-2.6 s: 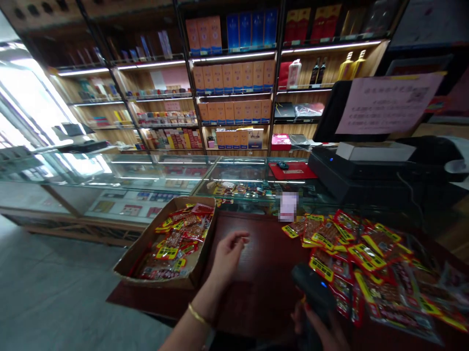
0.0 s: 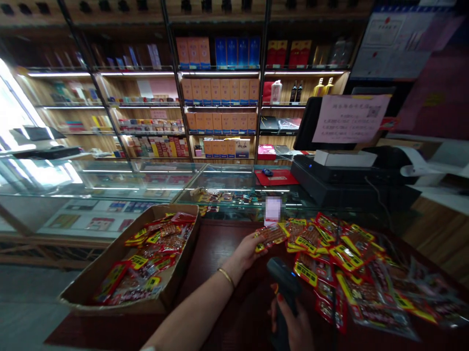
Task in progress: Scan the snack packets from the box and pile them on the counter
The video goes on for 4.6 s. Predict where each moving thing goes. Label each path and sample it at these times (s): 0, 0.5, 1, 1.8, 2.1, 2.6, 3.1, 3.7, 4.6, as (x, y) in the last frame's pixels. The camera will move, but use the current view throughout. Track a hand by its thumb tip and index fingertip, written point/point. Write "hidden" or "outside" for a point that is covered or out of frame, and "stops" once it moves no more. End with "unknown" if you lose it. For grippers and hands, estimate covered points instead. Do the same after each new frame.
black handheld barcode scanner: (284, 284) (292, 285) (280, 288) (280, 291) (280, 289) (280, 288) (281, 290) (284, 298) (283, 299)
yellow-edged snack packet: (270, 236) (285, 232) hidden hidden hidden hidden hidden hidden hidden
yellow-edged snack packet: hidden hidden hidden (157, 232) (235, 252) (236, 248) (230, 249) (237, 253) (237, 258)
left hand: (268, 237)/(268, 232) (266, 241)/(268, 235) (172, 256)/(183, 237) (175, 228)/(172, 229) (237, 242)/(241, 235) (238, 248)/(239, 235) (236, 244)/(240, 244) (234, 258)/(242, 248) (235, 262)/(241, 252)
right hand: (280, 293)/(273, 294) (285, 294)/(279, 302) (274, 299)/(270, 293) (274, 297)/(268, 292) (274, 297)/(270, 296) (274, 297)/(269, 291) (274, 300)/(270, 295) (274, 312)/(272, 310) (276, 318)/(274, 323)

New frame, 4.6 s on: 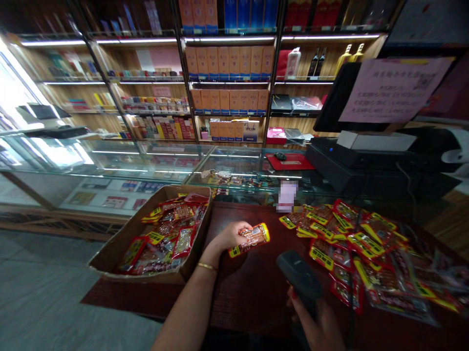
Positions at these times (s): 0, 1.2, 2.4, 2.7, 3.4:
black handheld barcode scanner: (300, 280) (314, 275) (312, 277) stops
yellow-edged snack packet: (250, 239) (283, 229) hidden hidden hidden
yellow-edged snack packet: hidden hidden hidden (172, 214) (241, 242)
left hand: (248, 243)/(254, 233) (283, 225)/(279, 221) (189, 219)/(186, 200) (176, 230)/(181, 215) (235, 246)/(234, 242)
right hand: (295, 297)/(290, 300) (311, 285)/(297, 278) (304, 287)/(298, 282) stops

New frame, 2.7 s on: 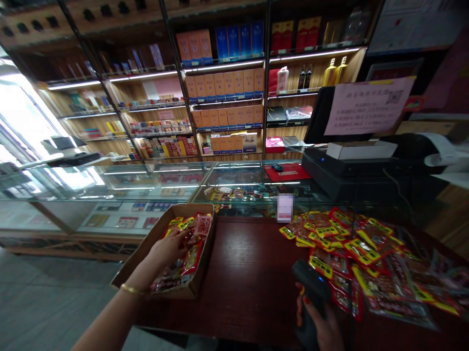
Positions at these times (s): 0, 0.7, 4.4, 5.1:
yellow-edged snack packet: (182, 232) (244, 255) hidden hidden
left hand: (186, 248)/(190, 232) (239, 260)/(238, 256) unknown

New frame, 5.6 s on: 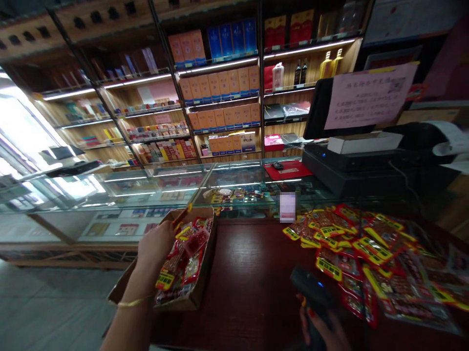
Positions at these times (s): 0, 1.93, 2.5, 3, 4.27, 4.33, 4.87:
black handheld barcode scanner: (311, 293) hidden hidden (303, 299) (332, 293) (332, 292) (325, 292)
yellow-edged snack packet: hidden (258, 253) (260, 254) (260, 255) (331, 214) (336, 213) hidden

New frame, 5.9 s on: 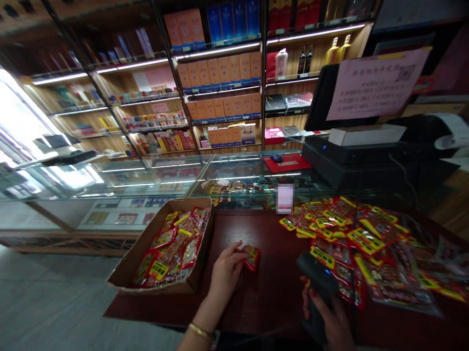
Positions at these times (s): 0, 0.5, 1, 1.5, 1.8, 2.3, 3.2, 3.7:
black handheld barcode scanner: (317, 280) (316, 282) (314, 281) (310, 281) (308, 280) (308, 277) (320, 279) (328, 283)
small red snack packet: (250, 256) (251, 253) (256, 223) (254, 221) (249, 217) (248, 217) (272, 227) (324, 203)
left hand: (240, 262)/(250, 257) (251, 268)/(246, 253) (262, 227)/(256, 226) (257, 228)/(258, 222) (251, 224)/(253, 220) (250, 224)/(254, 218) (271, 232)/(271, 228) (333, 209)/(332, 203)
right hand: (309, 290)/(305, 283) (308, 291)/(304, 284) (308, 290)/(303, 284) (301, 292)/(296, 290) (302, 288)/(298, 288) (303, 283)/(299, 286) (314, 287)/(304, 282) (322, 291)/(309, 284)

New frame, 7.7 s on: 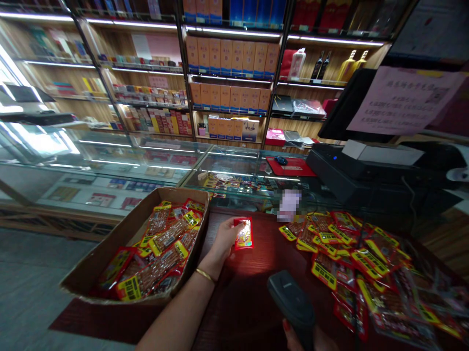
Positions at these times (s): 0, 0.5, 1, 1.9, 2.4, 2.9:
black handheld barcode scanner: hidden hidden (287, 292) (296, 289) (329, 303) (354, 316)
small red snack packet: (243, 233) (247, 237) (250, 242) (253, 241) (315, 241) (358, 219)
left hand: (249, 223)/(246, 220) (254, 227)/(253, 225) (257, 232)/(258, 229) (256, 228)/(257, 224) (310, 242)/(299, 219) (371, 231)/(351, 210)

